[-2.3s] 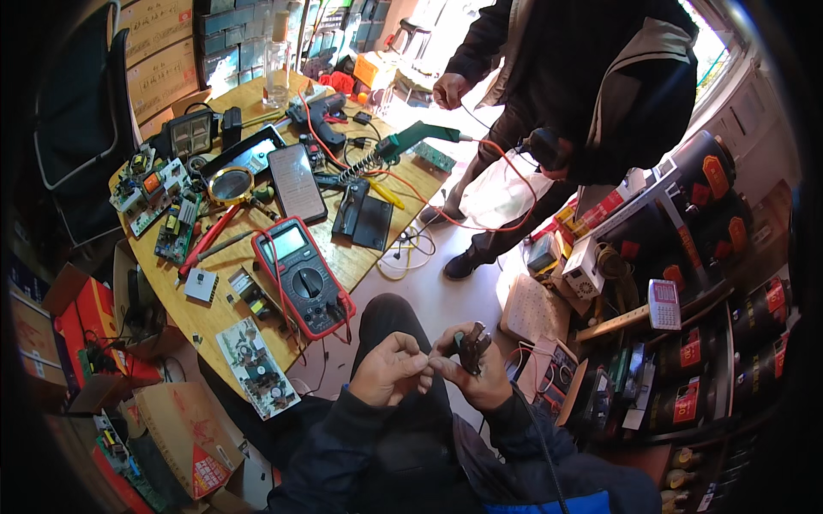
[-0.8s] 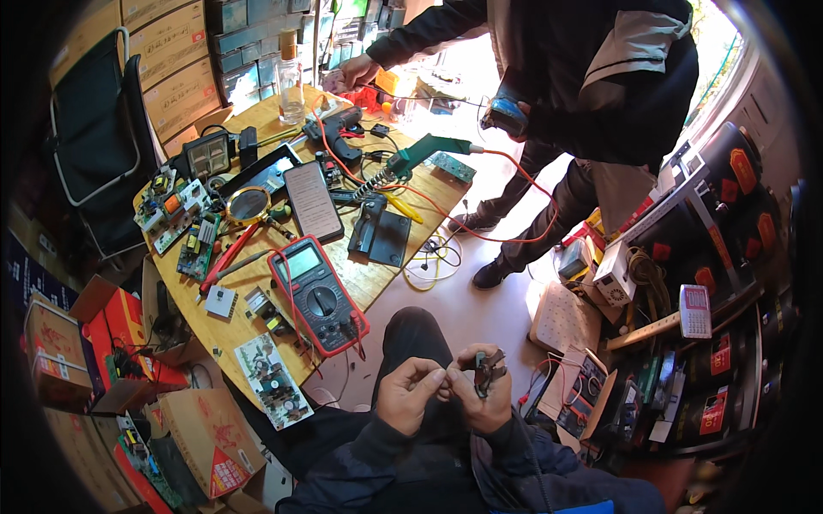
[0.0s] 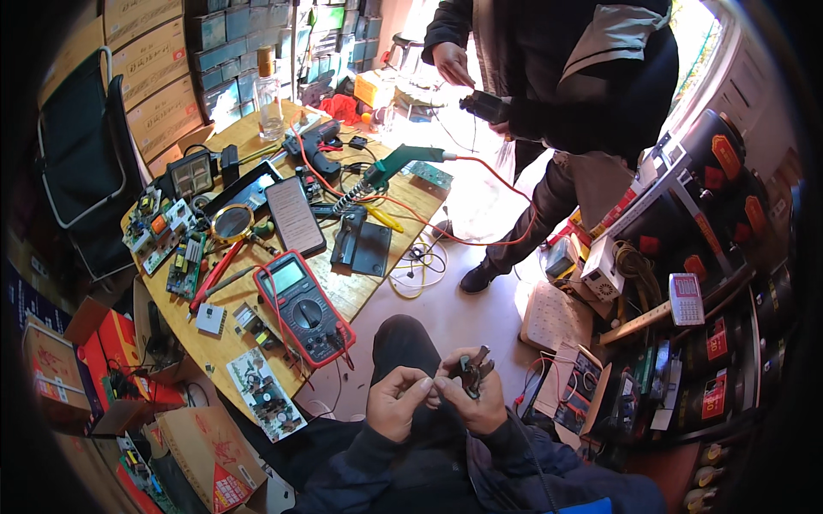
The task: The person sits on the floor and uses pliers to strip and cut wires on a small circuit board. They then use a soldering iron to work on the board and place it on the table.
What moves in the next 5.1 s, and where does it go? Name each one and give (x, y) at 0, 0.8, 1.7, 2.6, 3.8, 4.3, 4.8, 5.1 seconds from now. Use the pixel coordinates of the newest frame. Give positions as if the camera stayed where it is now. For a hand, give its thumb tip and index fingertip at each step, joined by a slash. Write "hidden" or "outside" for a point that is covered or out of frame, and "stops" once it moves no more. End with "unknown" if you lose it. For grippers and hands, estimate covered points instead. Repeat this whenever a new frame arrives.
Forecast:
pliers with dark green handles: (473, 370) (472, 374) (466, 377) (464, 380) (461, 387) (470, 388) (464, 388) (459, 392)

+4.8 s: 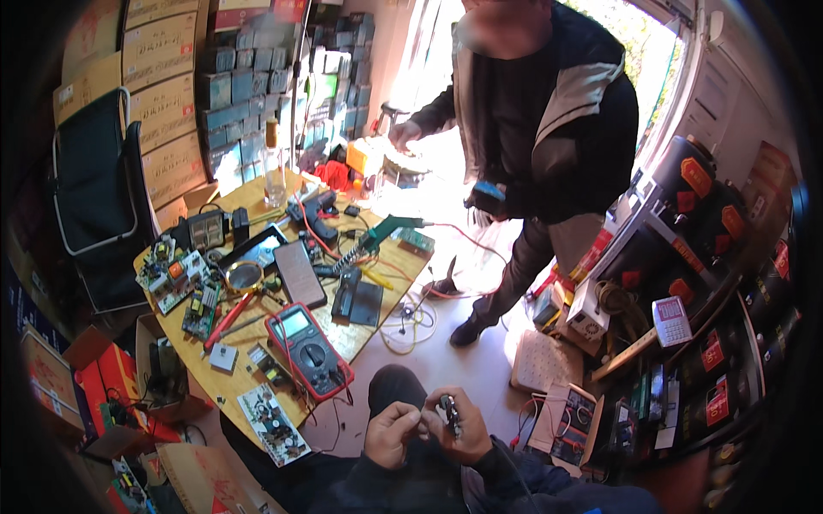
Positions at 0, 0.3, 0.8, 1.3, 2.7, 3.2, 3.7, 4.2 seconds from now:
pliers with dark green handles: (450, 412) (445, 415) (452, 420) (457, 438) (398, 293) (378, 282) stops
black and blue battery pack with cable: (487, 198) (487, 198) (487, 198) (487, 198) (487, 198) (487, 198) (487, 198) (521, 214)
tiny electronic component with wire leads: (420, 412) (417, 414) (421, 419) (389, 409) (391, 412) (389, 410) (391, 413) (395, 416)
left hand: (411, 411)/(417, 412) (407, 415)/(413, 414) (411, 418)/(418, 418) (380, 408)/(386, 409) (383, 414)/(389, 414) stops
right hand: (425, 413)/(433, 398) (422, 418)/(429, 402) (424, 421)/(433, 404) (437, 465)/(437, 448) (401, 303)/(413, 296) (389, 291)/(400, 271) (484, 281)/(484, 270) (526, 232)/(532, 191)

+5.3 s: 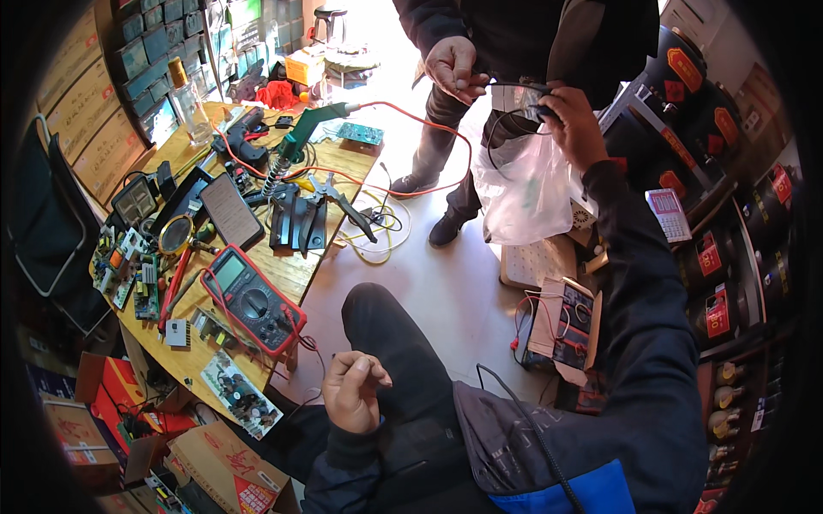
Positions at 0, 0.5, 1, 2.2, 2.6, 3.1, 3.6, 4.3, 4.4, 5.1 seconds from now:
black and blue battery pack with cable: (525, 102) (551, 97) (578, 105) (658, 111) (658, 209) (548, 289) (460, 281) (426, 302) (427, 304) (428, 295)
tiny electronic component with wire leads: (369, 361) (370, 362) (370, 363) (376, 366) (379, 369) (390, 371) (379, 373) (367, 373) stops
left hand: (358, 360)/(364, 360) (361, 361)/(366, 361) (359, 363)/(367, 363) (363, 365)/(371, 366) (367, 367)/(376, 369) (377, 368)/(386, 370) (367, 372)/(377, 373) (358, 373)/(364, 373) stops
right hand: (548, 116)/(546, 100) (590, 93)/(591, 79) (628, 99)/(629, 85) (729, 88)/(729, 82) (716, 178)/(719, 168) (578, 267)/(584, 266) (466, 268)/(475, 267) (420, 326)/(422, 315) (419, 332)/(420, 321) (428, 341)/(425, 328)

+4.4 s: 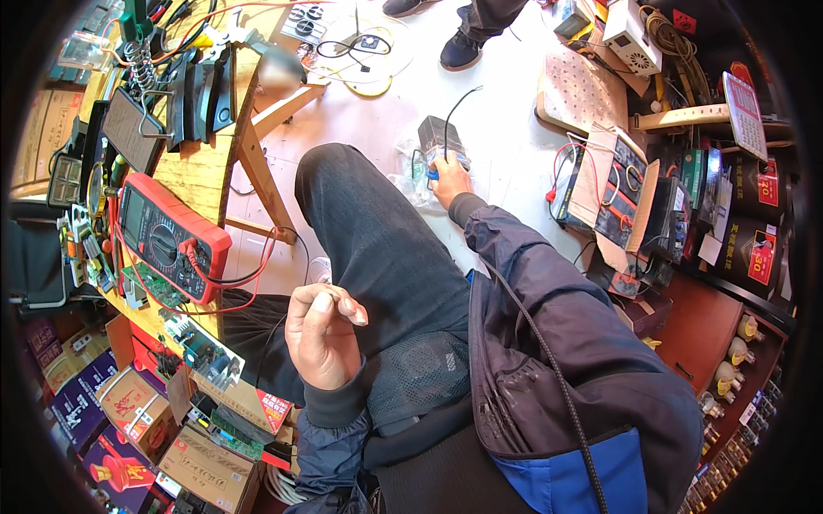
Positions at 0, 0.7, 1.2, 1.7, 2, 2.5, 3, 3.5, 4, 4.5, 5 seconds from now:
tiny electronic component with wire leads: (332, 294) (339, 286) (341, 265) (360, 261) (356, 272) (355, 273) (351, 279) (353, 281) (356, 286) (344, 288) (327, 268)
left hand: (318, 296)/(329, 296) (326, 290)/(334, 289) (326, 267)/(338, 265) (344, 267)/(352, 263) (347, 277)/(351, 272) (346, 290)/(344, 271) (338, 291)/(337, 281) (346, 294)/(342, 287) (344, 295)/(355, 288) (334, 286)/(348, 287) (314, 272)/(326, 269)
right hand: (433, 180)/(433, 165) (446, 188)/(442, 171) (443, 198)/(440, 193) (380, 257)/(369, 237) (365, 276)/(359, 260) (369, 275)/(365, 265) (369, 279)/(365, 266) (366, 285)/(363, 274) (367, 290)/(366, 286) (358, 285)/(344, 276) (290, 40)/(309, 58)

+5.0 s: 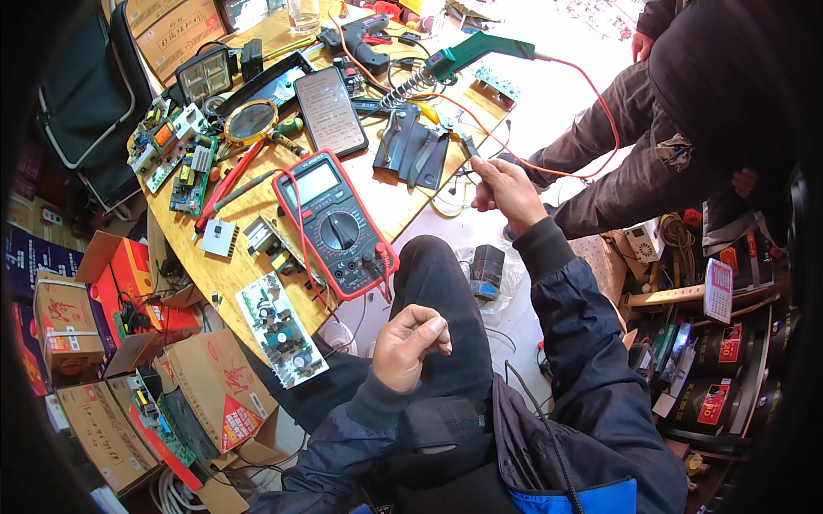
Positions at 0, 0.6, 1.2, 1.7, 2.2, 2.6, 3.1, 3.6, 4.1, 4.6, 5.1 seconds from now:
pliers with dark green handles: (453, 130) (489, 168) (496, 272) (467, 306) (498, 308) (499, 343) (487, 348) stops
tiny electronic component with wire leads: (445, 321) (453, 319) (462, 337) (419, 379) (437, 367) (452, 331) (457, 330) (465, 333) (471, 338) stops
left hand: (435, 320)/(442, 322) (443, 321)/(449, 320) (451, 338)/(458, 335) (410, 376)/(416, 371) (425, 365)/(434, 359) (432, 330)/(440, 323) (443, 331)/(451, 322) (454, 339)/(457, 329) (460, 345)/(461, 335) stops
right hand: (479, 159)/(474, 175) (537, 208)/(524, 222) (521, 333)/(486, 291) (481, 354)/(432, 325) (487, 369)/(471, 323) (489, 376)/(499, 328) (487, 370)/(491, 336) (489, 367)/(495, 334) (489, 365)/(499, 334) (487, 368)/(494, 336) (487, 370)/(492, 338)

